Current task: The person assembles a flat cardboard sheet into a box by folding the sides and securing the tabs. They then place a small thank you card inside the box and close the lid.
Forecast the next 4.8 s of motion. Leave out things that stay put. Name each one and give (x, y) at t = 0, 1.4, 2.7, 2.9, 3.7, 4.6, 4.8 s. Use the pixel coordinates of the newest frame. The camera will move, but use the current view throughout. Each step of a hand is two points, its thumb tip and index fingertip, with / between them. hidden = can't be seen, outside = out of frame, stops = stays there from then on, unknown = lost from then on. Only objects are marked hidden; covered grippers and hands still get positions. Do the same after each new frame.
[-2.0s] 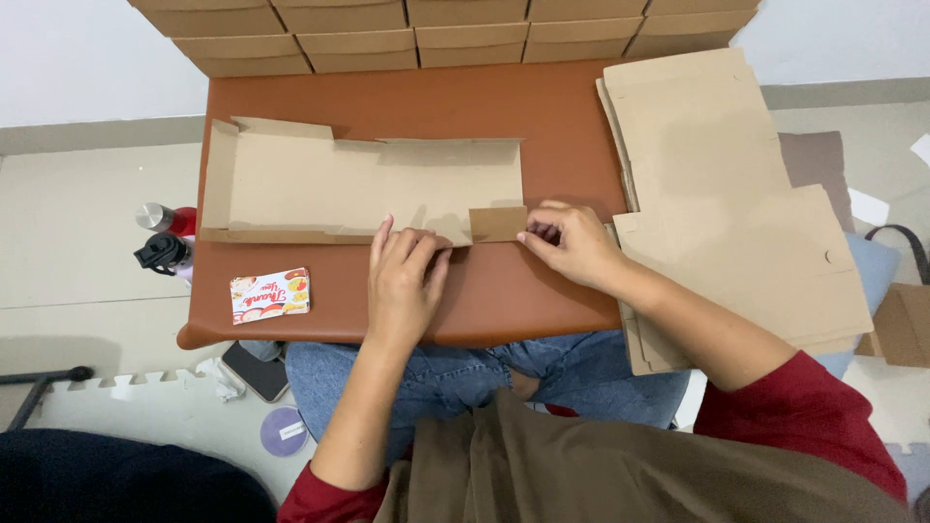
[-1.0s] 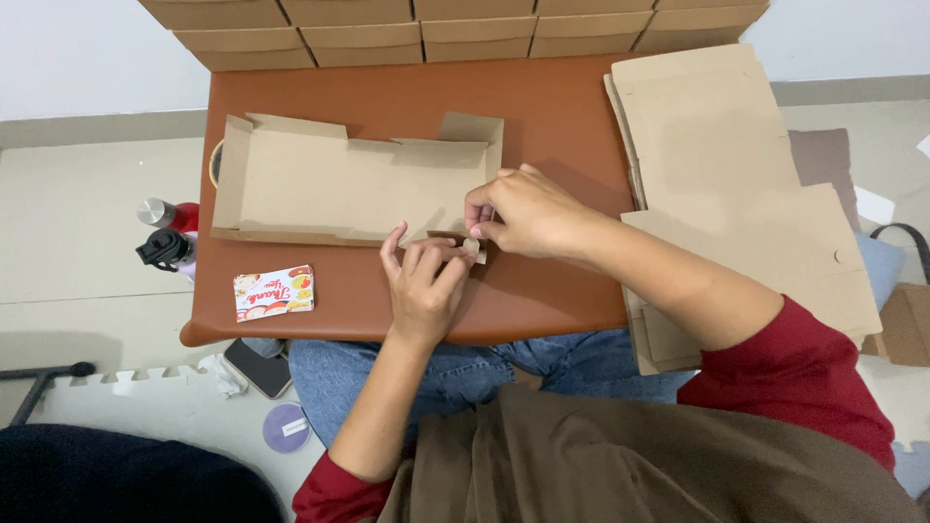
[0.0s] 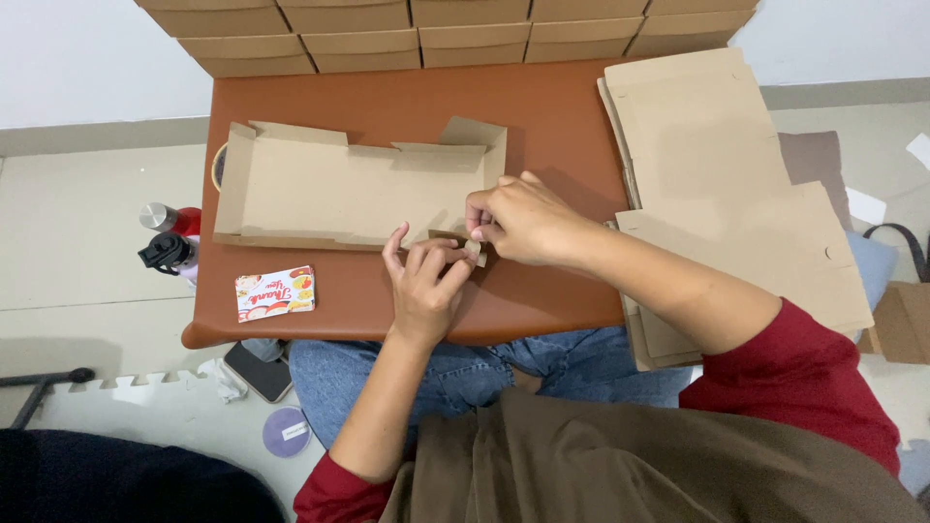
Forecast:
brown cardboard box: (362, 189) (407, 206) (445, 198) (447, 201) (451, 190) (449, 185) (448, 181)
left hand: (470, 252)/(465, 267) (491, 288)/(494, 296) (404, 327)/(402, 330) (427, 310)/(421, 310) (441, 279)/(437, 284) (421, 298)/(420, 293) (458, 278)/(444, 257)
right hand: (475, 236)/(480, 236) (510, 171)/(498, 177) (500, 264)/(507, 269) (473, 287)/(489, 290) (460, 321)/(480, 317) (496, 251)/(480, 217) (518, 217)/(508, 195)

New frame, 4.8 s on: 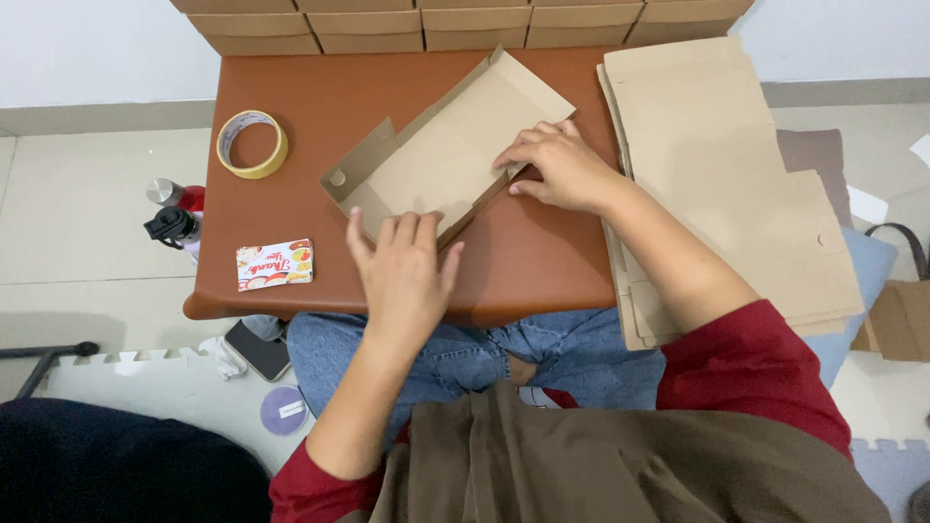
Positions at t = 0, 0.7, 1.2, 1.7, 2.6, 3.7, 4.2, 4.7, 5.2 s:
brown cardboard box: (445, 153) (451, 151) (458, 160) (463, 162) (462, 160) (478, 141) (427, 156) (437, 163) (433, 175)
left hand: (452, 248)/(439, 226) (456, 233)/(460, 236) (461, 240)/(462, 256) (464, 234)/(458, 254) (470, 246)/(452, 231) (391, 259)/(409, 244) (534, 261)/(540, 239) (413, 223)/(414, 223) (460, 233)/(465, 227)
right hand: (513, 193)/(504, 170) (478, 209)/(482, 210) (473, 222)/(474, 226) (467, 224)/(471, 231) (480, 212)/(458, 228) (511, 192)/(519, 199) (524, 161)/(498, 168) (458, 250)/(458, 245) (480, 247)/(483, 258)

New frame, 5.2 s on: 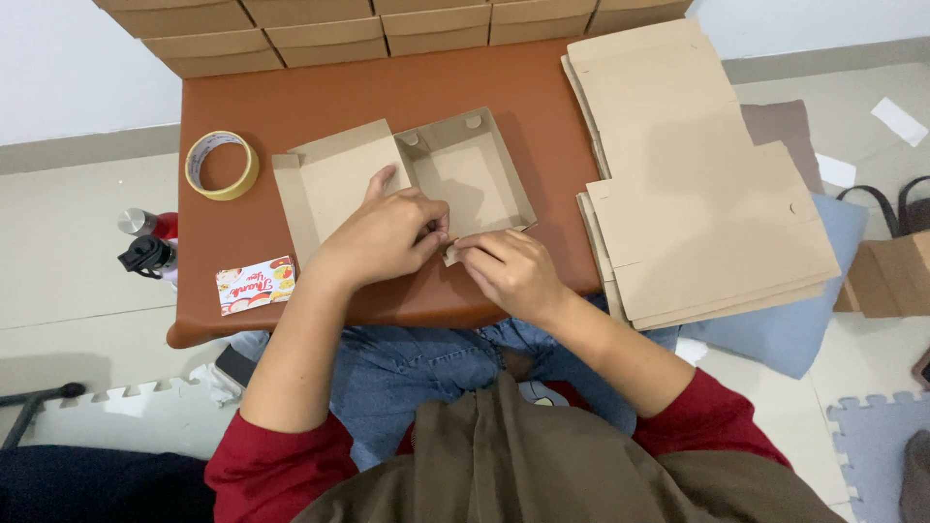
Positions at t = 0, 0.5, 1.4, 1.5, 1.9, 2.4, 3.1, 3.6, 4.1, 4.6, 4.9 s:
brown cardboard box: (407, 185) (407, 188) (402, 187) (402, 187) (403, 188) (404, 194) (430, 193) (434, 190) (441, 194) (447, 189) (446, 183)
left hand: (441, 240)/(445, 233) (437, 240)/(439, 240) (445, 257)/(438, 243) (443, 254)/(438, 244) (444, 247)/(445, 239) (442, 248)/(443, 241) (372, 297)/(368, 295) (382, 293)/(378, 287) (396, 277)/(400, 281) (397, 275)/(400, 282) (419, 286)/(414, 279)
right hand: (461, 252)/(465, 262) (454, 255)/(463, 267) (465, 244)/(470, 247) (466, 246)/(471, 244) (466, 249)/(458, 227) (476, 235)/(465, 244) (492, 237)/(481, 237) (424, 276)/(422, 281) (418, 293)/(424, 302) (419, 286)/(424, 295) (426, 277)/(426, 285)

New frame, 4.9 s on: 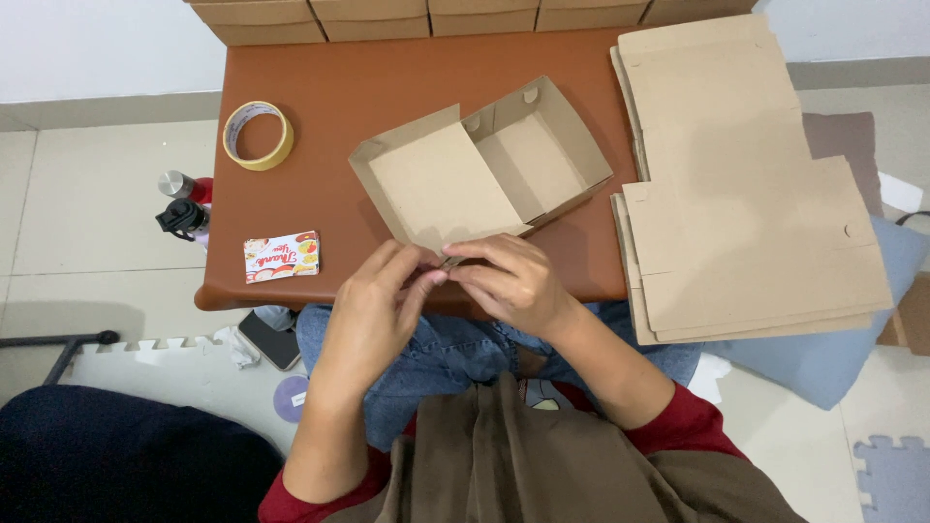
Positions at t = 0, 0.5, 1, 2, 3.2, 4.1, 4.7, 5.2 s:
brown cardboard box: (480, 174) (480, 174) (490, 178) (498, 205) (548, 170) (545, 171) stops
left hand: (442, 277)/(437, 269) (446, 284)/(442, 271) (450, 288)/(447, 282) (481, 325)/(480, 294) (547, 261)/(544, 256) (559, 277)/(553, 284) (556, 278)/(550, 286) (565, 271)/(558, 279)
right hand: (450, 269)/(449, 277) (457, 271)/(459, 279) (467, 266)/(447, 260) (491, 293)/(489, 297) (578, 270)/(580, 270) (580, 267)/(577, 268) stops

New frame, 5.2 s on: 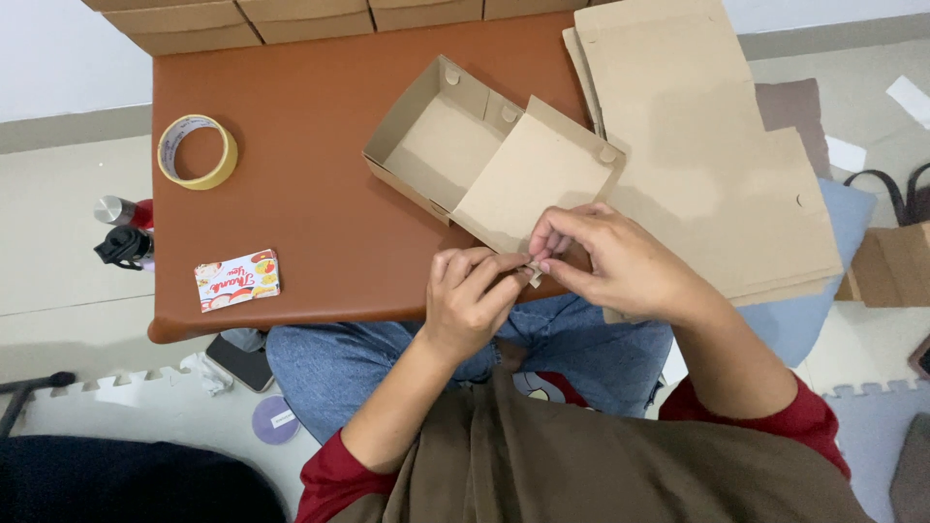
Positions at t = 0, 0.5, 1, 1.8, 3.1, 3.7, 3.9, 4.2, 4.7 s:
brown cardboard box: (494, 166) (492, 162) (460, 166) (429, 157) (431, 147) stops
thank you card: (237, 280) (237, 280) (237, 280) (237, 280) (220, 288) (216, 283) (188, 284) (184, 287) (336, 248)
left hand: (530, 269)/(524, 278) (531, 271)/(520, 271) (532, 247)/(532, 246) (485, 267)/(477, 272) (219, 312)/(203, 270) (201, 312)/(148, 288) (220, 325)/(184, 297) (241, 326)/(186, 302) (302, 243)/(277, 213)
right hand: (542, 268)/(537, 260) (547, 255)/(528, 255) (551, 239)/(552, 241) (541, 170)/(506, 136) (256, 302)/(240, 282) (247, 286)/(249, 286) (220, 292)/(218, 288) (236, 317)/(190, 312) (381, 225)/(362, 217)

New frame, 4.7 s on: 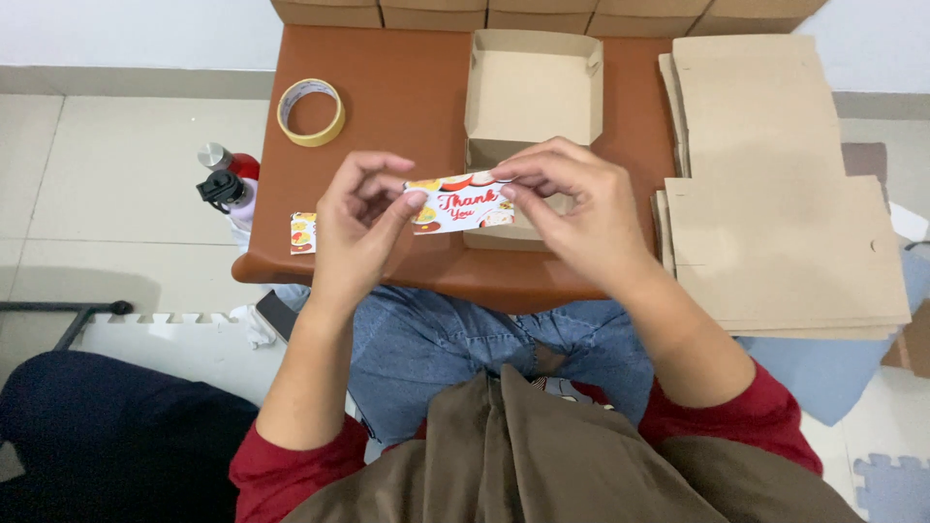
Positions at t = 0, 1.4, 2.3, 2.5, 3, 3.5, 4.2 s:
brown cardboard box: (533, 134) (533, 134) (532, 141) (535, 164) (530, 190) stops
thank you card: (459, 203) (524, 182) (524, 182) (524, 182) hidden hidden hidden
left hand: (427, 195)/(412, 164) (491, 114)/(475, 113) (451, 130)/(452, 139) (450, 154)/(444, 149) (452, 186)/(463, 137) (478, 244)/(482, 216) (493, 236)/(494, 219)
right hand: (507, 188)/(496, 176) (616, 103)/(617, 108) (616, 126)/(612, 103) (615, 149)/(615, 122) (610, 175)/(595, 153) (601, 231)/(592, 199) (594, 232)/(593, 216)

